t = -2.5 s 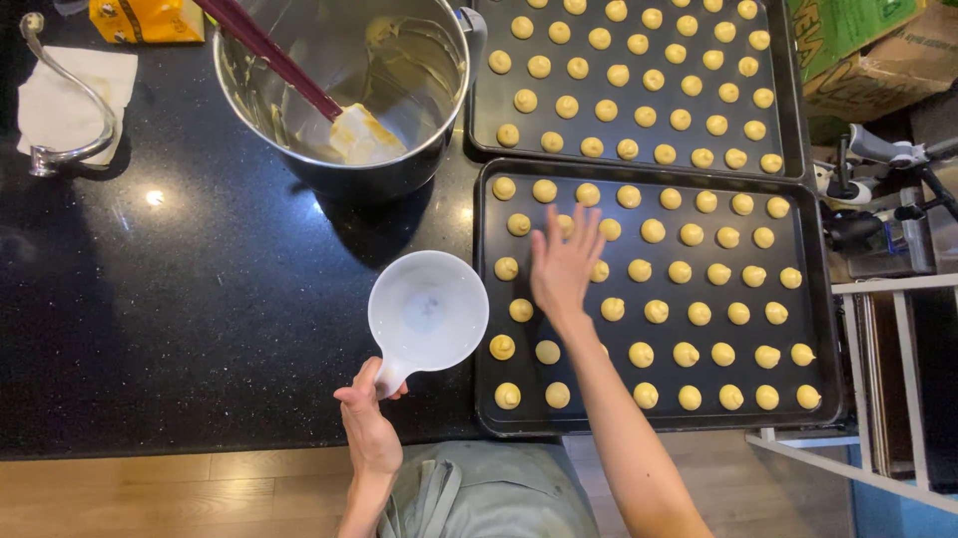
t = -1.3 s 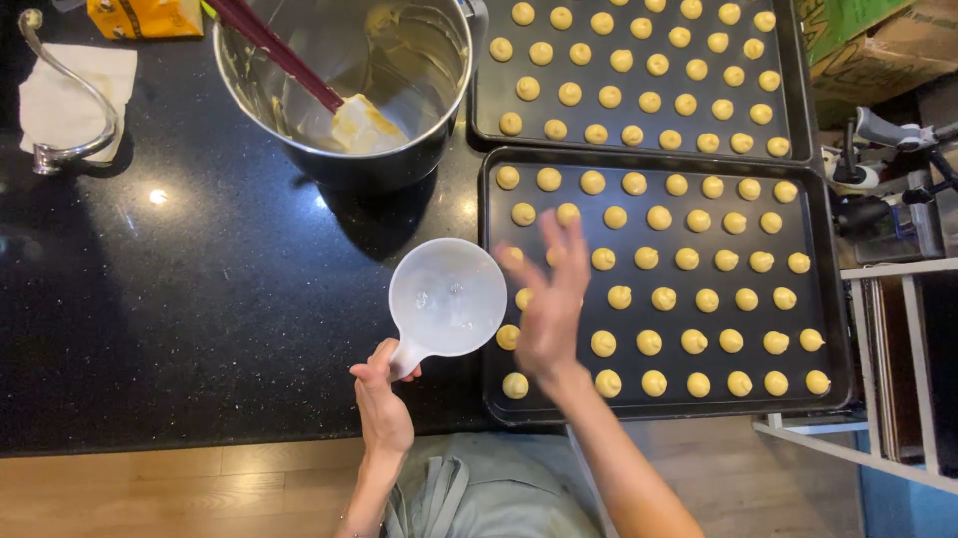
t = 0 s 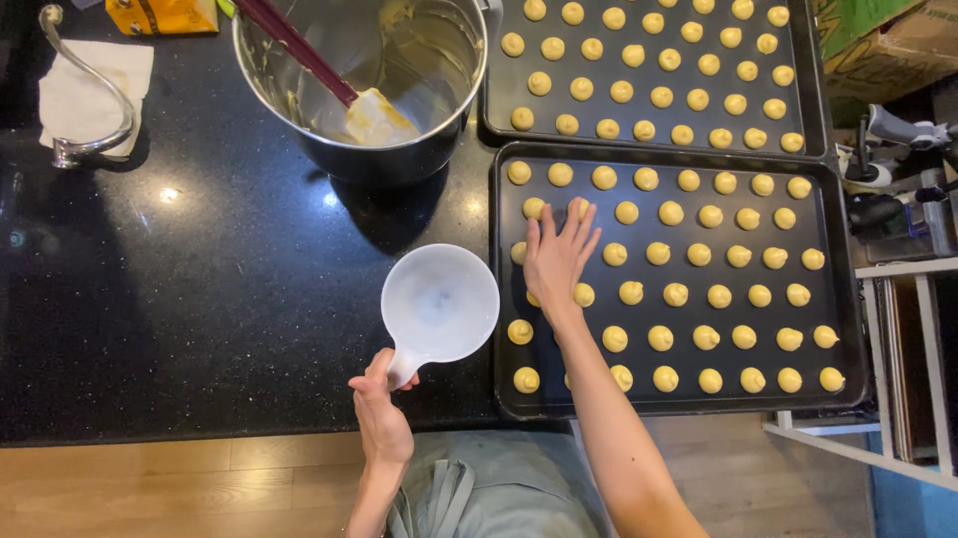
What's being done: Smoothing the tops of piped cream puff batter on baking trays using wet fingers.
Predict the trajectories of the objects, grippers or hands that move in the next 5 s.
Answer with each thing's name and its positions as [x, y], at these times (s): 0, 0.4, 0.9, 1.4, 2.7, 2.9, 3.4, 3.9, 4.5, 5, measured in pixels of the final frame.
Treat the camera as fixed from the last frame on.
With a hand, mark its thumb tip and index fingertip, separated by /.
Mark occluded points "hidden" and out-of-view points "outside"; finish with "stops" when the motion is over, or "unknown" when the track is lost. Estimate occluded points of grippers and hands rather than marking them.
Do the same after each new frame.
white plastic measuring cup with handle: [439, 306] [442, 310] [439, 317] [437, 319] [492, 327] [490, 328] [479, 328] [473, 321] [446, 315] [454, 313]
left hand: [352, 380]/[413, 372] [354, 385]/[416, 374] [352, 397]/[412, 382] [349, 400]/[411, 386] [407, 397]/[454, 389] [405, 405]/[457, 390] [404, 413]/[455, 393] [388, 396]/[442, 384] [355, 390]/[415, 376] [367, 391]/[424, 374]
right hand: [531, 225]/[548, 206] [529, 265]/[538, 238] [509, 278]/[530, 247] [523, 255]/[535, 235] [480, 392]/[494, 348] [591, 309]/[582, 268] [546, 290]/[560, 254] [550, 281]/[571, 254] [548, 263]/[570, 243] [550, 278]/[564, 251]

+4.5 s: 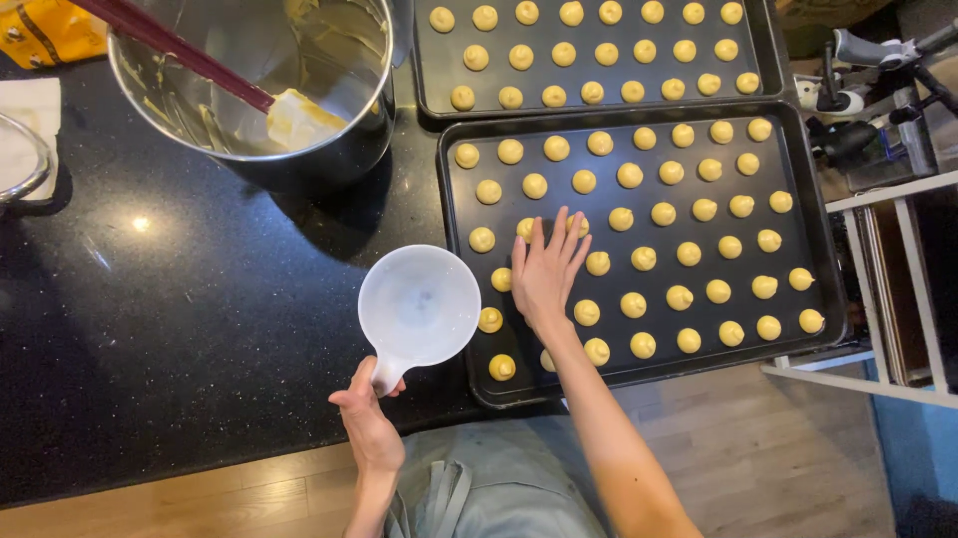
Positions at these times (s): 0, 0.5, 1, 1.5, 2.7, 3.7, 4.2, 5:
white plastic measuring cup with handle: [418, 309] [426, 306] [444, 306] [442, 305] [440, 308] [506, 312] [463, 316] [453, 313]
left hand: [330, 399]/[397, 375] [344, 398]/[407, 371] [365, 395]/[424, 372] [365, 395]/[423, 370] [363, 399]/[420, 372] [430, 384]/[474, 374] [404, 415]/[459, 374] [397, 416]/[449, 370]
right hand: [520, 242]/[540, 217] [523, 256]/[534, 227] [525, 264]/[543, 237] [522, 267]/[540, 237] [531, 268]/[539, 247] [532, 364]/[523, 321] [560, 259]/[576, 227] [556, 240]/[571, 208]

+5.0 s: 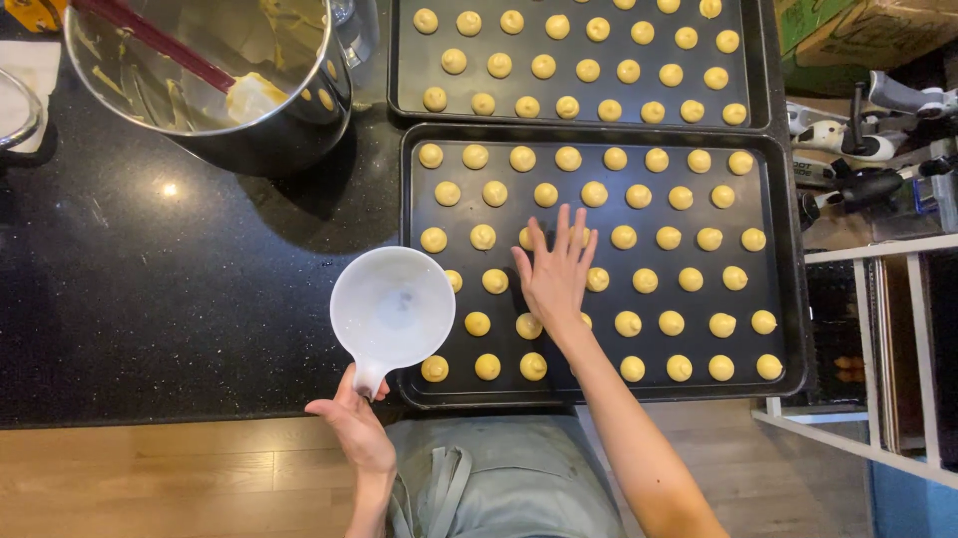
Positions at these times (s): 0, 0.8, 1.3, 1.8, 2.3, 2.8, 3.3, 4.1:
white plastic measuring cup with handle: [392, 311] [385, 312] [353, 312] [344, 301] [346, 299] [337, 299] [327, 305] [372, 300]
left hand: [309, 407]/[384, 368] [296, 405]/[374, 382] [259, 401]/[342, 374] [244, 388]/[331, 368] [245, 384]/[332, 364] [232, 386]/[321, 371] [222, 391]/[313, 372] [270, 387]/[355, 360]
right hand: [515, 251]/[535, 219] [518, 271]/[553, 241] [470, 269]/[494, 227] [483, 250]/[506, 215] [485, 259]/[519, 228] [462, 271]/[500, 236] [439, 262]/[467, 221] [588, 237]/[602, 214]

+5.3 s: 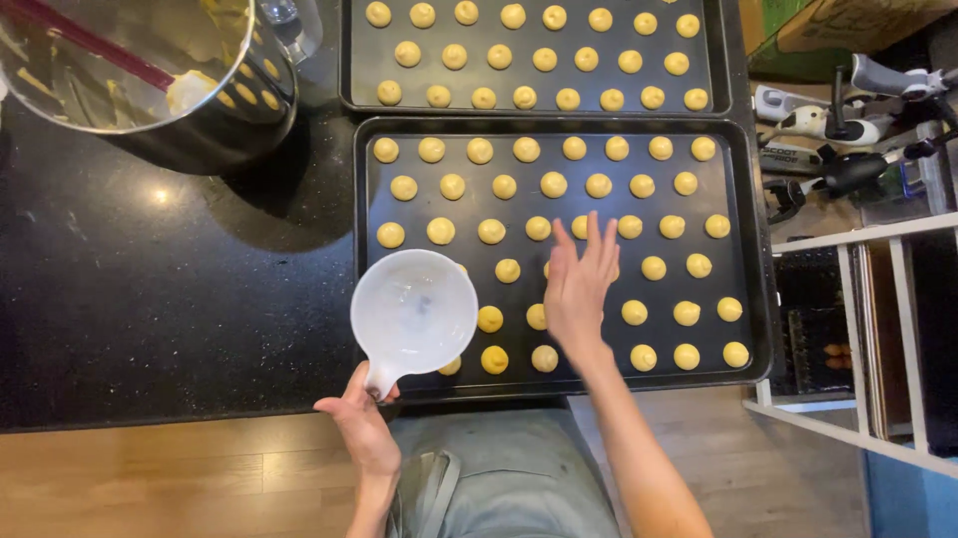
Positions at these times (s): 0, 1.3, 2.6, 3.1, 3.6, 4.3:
white plastic measuring cup with handle: [413, 315] [385, 292] [478, 317] [479, 316] [491, 324] [548, 310]
left hand: [319, 404]/[395, 382] [283, 378]/[366, 353] [421, 418]/[470, 369] [423, 419]/[473, 372] [438, 431]/[485, 378] [488, 400]/[527, 370]
right hand: [552, 255]/[549, 227] [590, 240]/[609, 216] [562, 252]/[582, 212] [565, 248]/[592, 211] [574, 258]/[593, 227] [671, 252]/[648, 220]

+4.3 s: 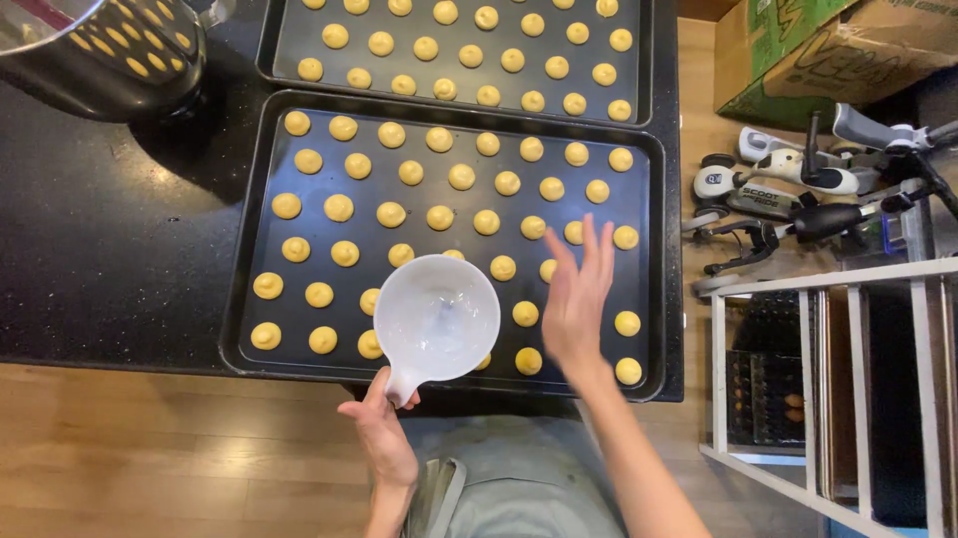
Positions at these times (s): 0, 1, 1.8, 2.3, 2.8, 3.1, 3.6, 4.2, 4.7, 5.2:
white plastic measuring cup with handle: [436, 321] [411, 323] [408, 326] [426, 321] [424, 323] [425, 322] [427, 327] [450, 324] [426, 323] [425, 326]
left hand: [343, 409]/[411, 382] [322, 419]/[396, 388] [317, 423]/[392, 387] [333, 414]/[407, 383] [332, 417]/[405, 386] [332, 416]/[403, 379] [337, 420]/[408, 389] [350, 408]/[416, 373] [333, 416]/[404, 386] [332, 417]/[405, 391]
right hand: [553, 272]/[543, 238] [518, 260]/[547, 230] [539, 244]/[565, 216] [576, 234]/[586, 211] [580, 238]/[590, 215] [583, 245]/[598, 222] [574, 265]/[589, 236] [608, 266]/[602, 236] [575, 256]/[594, 225] [574, 253]/[592, 227]

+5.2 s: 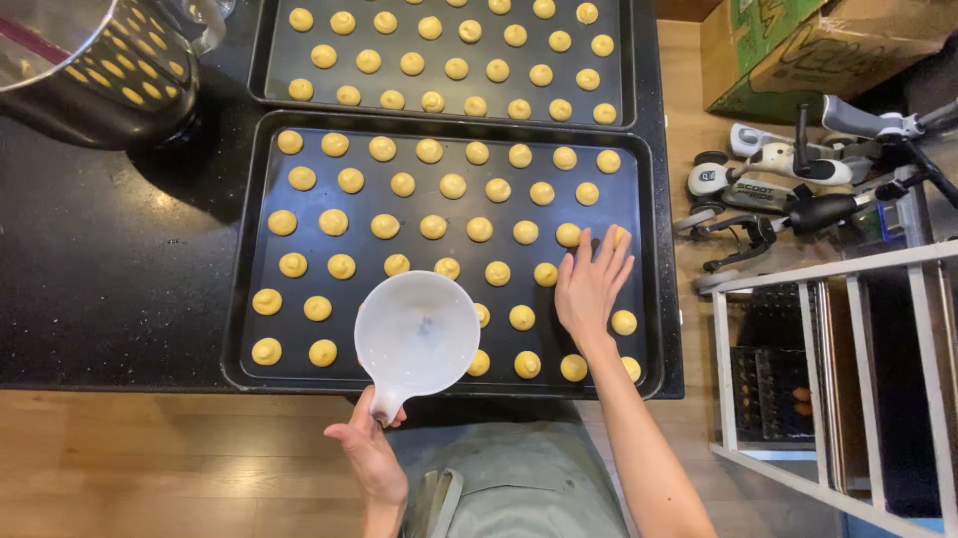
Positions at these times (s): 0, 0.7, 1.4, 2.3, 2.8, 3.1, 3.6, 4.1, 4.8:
white plastic measuring cup with handle: [418, 336] [402, 341] [420, 336] [460, 332] [428, 319] [417, 324] [415, 329] [421, 330] [441, 333]
left hand: [326, 431]/[400, 402] [317, 443]/[382, 390] [330, 431]/[400, 386] [361, 405]/[427, 388] [327, 403]/[404, 374] [323, 412]/[399, 376] [321, 414]/[398, 390] [326, 417]/[403, 394] [346, 414]/[412, 386]
right hand: [565, 258]/[583, 231] [536, 263]/[552, 234] [613, 247]/[628, 220] [471, 407]/[475, 338] [593, 298]/[604, 269] [580, 298]/[595, 267] [574, 308]/[599, 274] [575, 293]/[606, 265] [575, 362]/[581, 284]

